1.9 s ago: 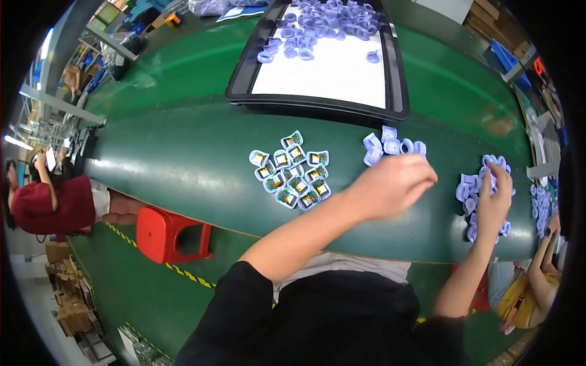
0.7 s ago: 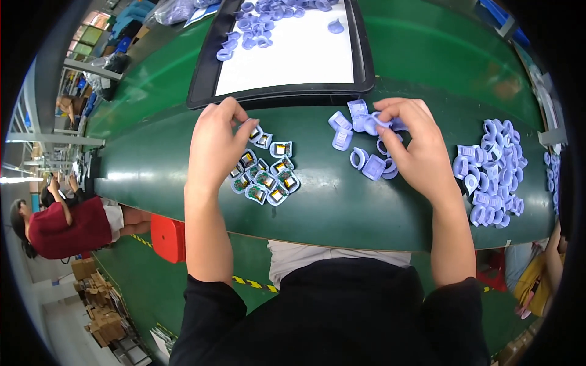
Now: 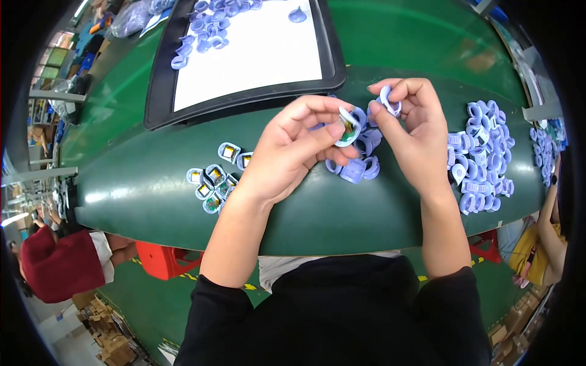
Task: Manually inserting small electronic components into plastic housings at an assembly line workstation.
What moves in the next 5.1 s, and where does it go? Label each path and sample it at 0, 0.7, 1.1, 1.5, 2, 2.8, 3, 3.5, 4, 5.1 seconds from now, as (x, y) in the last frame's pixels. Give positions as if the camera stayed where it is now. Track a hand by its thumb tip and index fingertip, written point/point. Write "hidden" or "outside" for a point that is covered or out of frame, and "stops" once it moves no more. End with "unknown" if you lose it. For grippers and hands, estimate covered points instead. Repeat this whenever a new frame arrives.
lavender housing with circuit board: (347, 127) (346, 125) (348, 129) (345, 129) (353, 131) (355, 136) (367, 132) (362, 148) (365, 135) (361, 121)
lavender ring-shaped cover: (389, 101) (382, 99) (368, 113) (356, 122) (359, 126) (360, 139) (371, 135) (367, 144) (369, 135) (363, 119)
left hand: (338, 125)/(348, 109) (330, 118)/(348, 101) (324, 120)/(348, 105) (327, 119)/(348, 106) (339, 126)/(361, 103) (337, 129)/(347, 114) (346, 142)/(353, 120) (350, 156)/(349, 129) (354, 146)/(362, 126) (348, 116)/(360, 118)
right hand: (376, 108)/(391, 98) (397, 103)/(392, 76) (388, 114)/(374, 86) (377, 123)/(362, 100) (373, 130)/(373, 105) (365, 131)/(348, 106) (366, 141)/(347, 123) (369, 141)/(355, 136) (374, 122)/(351, 106) (377, 119)/(372, 109)

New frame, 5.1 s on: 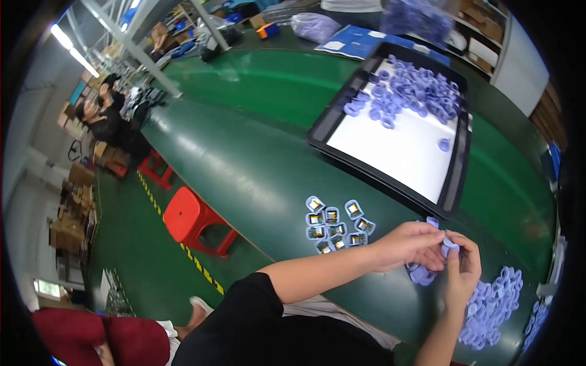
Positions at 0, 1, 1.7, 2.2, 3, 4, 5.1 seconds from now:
lavender housing with circuit board: (448, 247) (455, 258) (469, 254) hidden hidden hidden hidden
lavender ring-shaped cover: (451, 247) (457, 258) (471, 255) hidden hidden hidden hidden
lavender housing with circuit board: (353, 210) (353, 210) (353, 210) (353, 210) (375, 207) (437, 241) (436, 238)
lavender ring-shaped cover: hidden hidden (430, 237) (430, 237) (439, 230) (462, 232) (439, 239)
left hand: (441, 239)/(444, 244) (450, 259)/(453, 264) (425, 215)/(430, 221) (328, 217)/(326, 193) (374, 204)/(372, 196) (430, 230)/(442, 225) (427, 231)/(438, 222)
right hand: (453, 250)/(454, 242) (462, 256)/(455, 247) (465, 246)/(463, 243) (465, 270)/(469, 262) (442, 241)/(450, 236) (469, 239)/(469, 226) (430, 253)/(445, 240)

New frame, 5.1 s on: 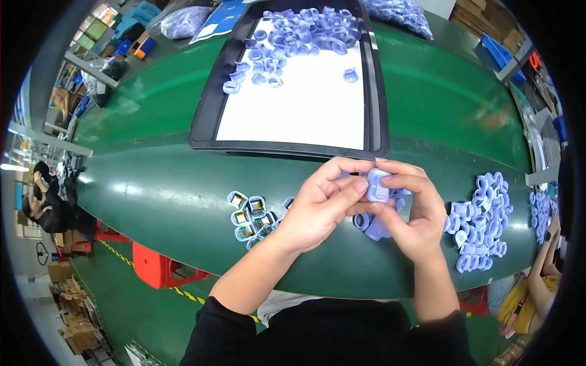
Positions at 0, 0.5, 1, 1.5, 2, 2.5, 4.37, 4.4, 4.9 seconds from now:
lavender housing with circuit board: (374, 187) (393, 197) (406, 191) (385, 198) (381, 180) (381, 191) (420, 234) stops
lavender ring-shaped cover: (379, 186) (398, 195) (409, 189) (388, 197) (387, 182) (382, 194) (420, 234) stops
lavender housing with circuit board: (256, 205) (256, 205) (256, 205) (256, 205) (256, 205) (256, 205) (256, 205) (256, 205) (308, 197)
lavender ring-shaped cover: hidden hidden hidden hidden hidden hidden (406, 176) (406, 175) (415, 161)
left hand: (360, 182)/(371, 165) (379, 189)/(387, 177) (388, 203)/(388, 186) (375, 197)/(384, 182) (366, 182)/(378, 178) (371, 199)/(381, 184) (285, 216)/(271, 191) (284, 212)/(271, 190) (307, 188)/(297, 182)
right hand: (375, 206)/(386, 185) (397, 197)/(389, 180) (396, 194)/(387, 188) (393, 187)/(378, 175) (387, 190)/(385, 167) (392, 197)/(375, 178) (406, 181)/(406, 170) (408, 180)/(408, 170) (421, 167)/(416, 155)

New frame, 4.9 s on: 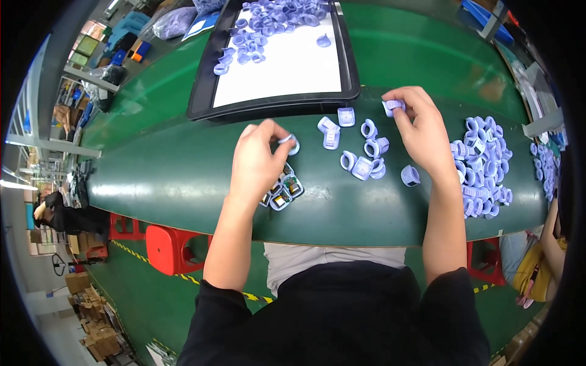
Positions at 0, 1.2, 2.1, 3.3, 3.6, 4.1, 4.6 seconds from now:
lavender housing with circuit board: (289, 144) (336, 118) (349, 126) (313, 219) (298, 189) (361, 127) (356, 126)
lavender ring-shaped cover: (394, 107) (373, 113) (372, 128) (328, 216) (313, 187) (365, 131) (368, 131)
left hand: (292, 142)/(283, 137) (331, 118)/(347, 105) (347, 121)/(365, 107) (312, 229)/(308, 216) (300, 195)/(302, 181) (352, 127)/(361, 124) (349, 131)/(362, 133)
right hand: (399, 109)/(392, 99) (381, 115)/(372, 93) (383, 131)/(380, 107) (317, 221)/(308, 221) (310, 185)/(292, 178) (369, 121)/(356, 110) (365, 132)/(362, 117)

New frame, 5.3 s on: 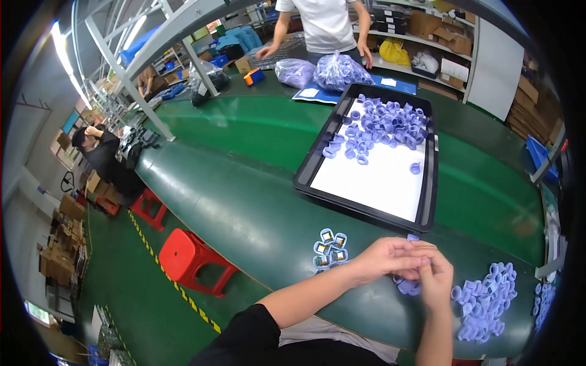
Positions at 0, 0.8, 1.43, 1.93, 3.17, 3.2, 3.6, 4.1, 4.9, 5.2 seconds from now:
lavender housing with circuit board: (421, 260) (422, 259) (483, 298) hidden hidden hidden hidden hidden hidden hidden
lavender ring-shaped cover: (423, 260) (425, 259) (485, 299) hidden hidden hidden hidden hidden hidden hidden
lavender housing with circuit board: (340, 240) (340, 240) (340, 240) (340, 240) hidden hidden (336, 238) (339, 238) (417, 251) (415, 250)
lavender ring-shaped cover: (420, 256) (420, 256) (420, 256) (420, 256) (412, 243) (413, 242) (414, 245) (416, 246) (439, 248) (431, 247)
left hand: (417, 261)/(423, 258) (414, 255)/(425, 263) (407, 295)/(419, 284) (405, 290)/(413, 280) (353, 230)/(352, 223) (346, 234)/(346, 226) (338, 246)/(340, 229) (338, 237)/(337, 231) (414, 248)/(421, 237) (409, 243)/(417, 238)
right hand: (423, 256)/(415, 254) (421, 261)/(419, 245) (484, 287)/(487, 289) (435, 290)/(442, 279) (417, 255)/(414, 247) (417, 255)/(414, 246) (417, 258)/(414, 249) (428, 260)/(422, 251) (443, 251)/(440, 239) (436, 252)/(434, 240)

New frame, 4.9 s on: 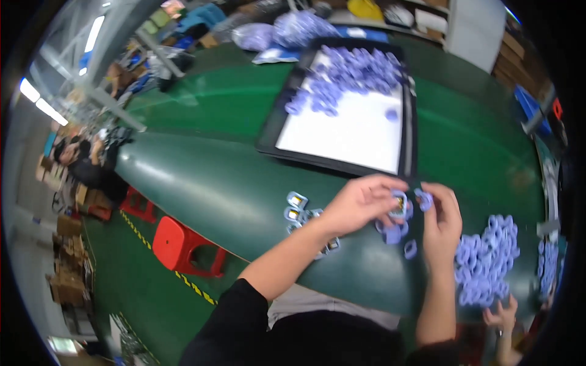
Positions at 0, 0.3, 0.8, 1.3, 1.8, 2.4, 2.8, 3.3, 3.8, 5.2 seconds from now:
lavender housing with circuit board: (398, 204) (396, 203) (398, 206) (401, 209) (403, 213) (399, 206) (395, 212) (402, 214) (407, 214) (408, 215)
lavender ring-shaped cover: (424, 199) (415, 198) (422, 201) (421, 204) (415, 210) (399, 208) (392, 213) (402, 215) (411, 214) (411, 215)
right hand: (430, 202)/(424, 189) (421, 204)/(417, 191) (425, 207)/(428, 187) (426, 208)/(429, 186) (422, 211)/(428, 194) (413, 213)/(417, 190) (396, 221)/(394, 195) (400, 215)/(391, 207) (414, 210)/(403, 195) (415, 207)/(405, 205)

